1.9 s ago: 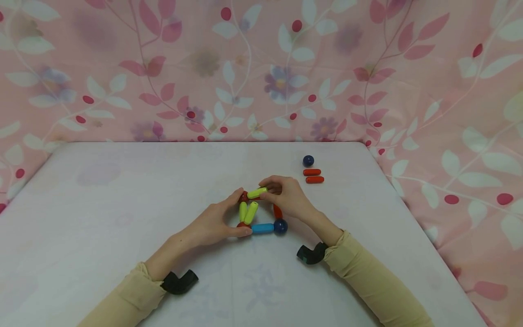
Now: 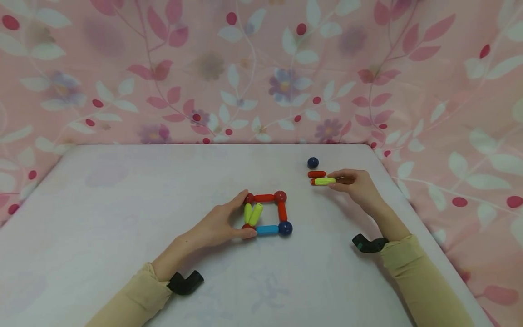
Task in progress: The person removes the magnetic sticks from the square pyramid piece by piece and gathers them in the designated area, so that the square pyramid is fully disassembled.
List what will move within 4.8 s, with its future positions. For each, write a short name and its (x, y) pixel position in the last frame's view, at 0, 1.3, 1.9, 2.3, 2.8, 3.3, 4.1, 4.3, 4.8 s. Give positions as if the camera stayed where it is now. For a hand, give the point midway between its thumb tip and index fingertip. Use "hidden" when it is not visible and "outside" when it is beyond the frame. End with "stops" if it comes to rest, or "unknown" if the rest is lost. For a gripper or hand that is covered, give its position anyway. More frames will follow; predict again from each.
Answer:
right hand: (328, 181) (328, 188) (329, 188) (329, 188) (329, 187) (301, 180) (253, 212) (252, 215) (255, 217)

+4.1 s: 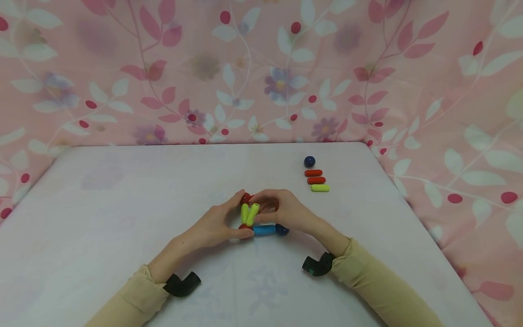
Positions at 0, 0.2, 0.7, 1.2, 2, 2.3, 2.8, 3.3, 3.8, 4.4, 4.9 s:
yellow magnetic stick: (253, 214) (253, 214) (256, 215) (259, 219) (261, 220) (261, 220) (270, 207) (310, 189) (323, 185) (324, 194) (323, 199)
right hand: (250, 212) (248, 215) (252, 218) (256, 222) (257, 223) (257, 223) (267, 209) (307, 189) (325, 185) (328, 193) (327, 199)

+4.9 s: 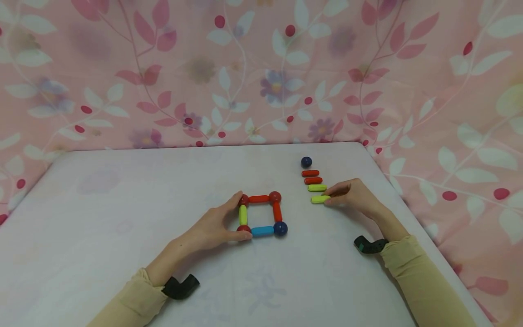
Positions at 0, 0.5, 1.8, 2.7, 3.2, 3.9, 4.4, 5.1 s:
right hand: (324, 199) (323, 199) (324, 197) (279, 181) (268, 198) (267, 199) (269, 198) (272, 194)

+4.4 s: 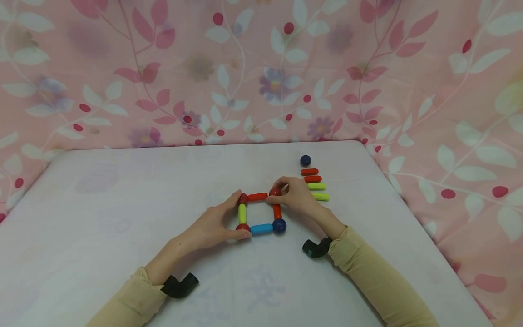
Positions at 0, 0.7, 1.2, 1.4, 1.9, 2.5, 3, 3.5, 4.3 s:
red magnetic ball: (275, 193) (276, 192) (275, 192) (280, 182) (317, 153) (326, 162) stops
right hand: (268, 196) (271, 192) (271, 192) (276, 182) (315, 152) (326, 159) (325, 161) (325, 163) (321, 142)

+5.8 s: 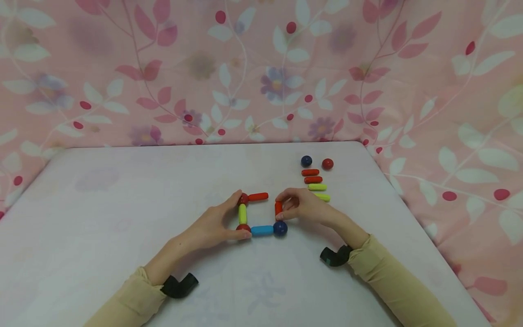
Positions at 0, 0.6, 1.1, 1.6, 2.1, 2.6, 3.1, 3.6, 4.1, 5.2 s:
red magnetic stick: (279, 210) (282, 209) (285, 209) (288, 210) (292, 202) (319, 192) (322, 208) (321, 206) (323, 202) (321, 201)
right hand: (274, 210) (275, 211) (279, 211) (280, 212) (286, 206) (313, 193) (320, 209) (323, 207) (326, 203) (325, 197)

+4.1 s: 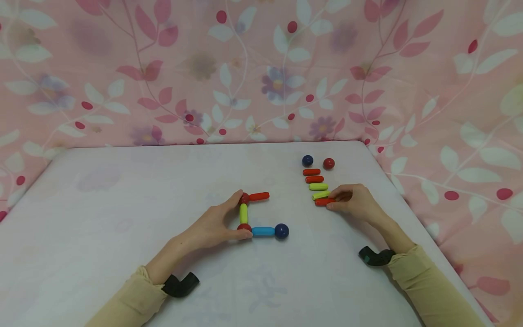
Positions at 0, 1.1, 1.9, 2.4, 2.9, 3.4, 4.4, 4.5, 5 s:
dark blue magnetic ball: (281, 231) (281, 231) (281, 231) (281, 234) (281, 229) (280, 220) (285, 206) (286, 202) (283, 175)
right hand: (327, 203) (326, 197) (281, 219) (275, 239) (274, 233) (273, 223) (279, 208) (280, 205) (280, 175)

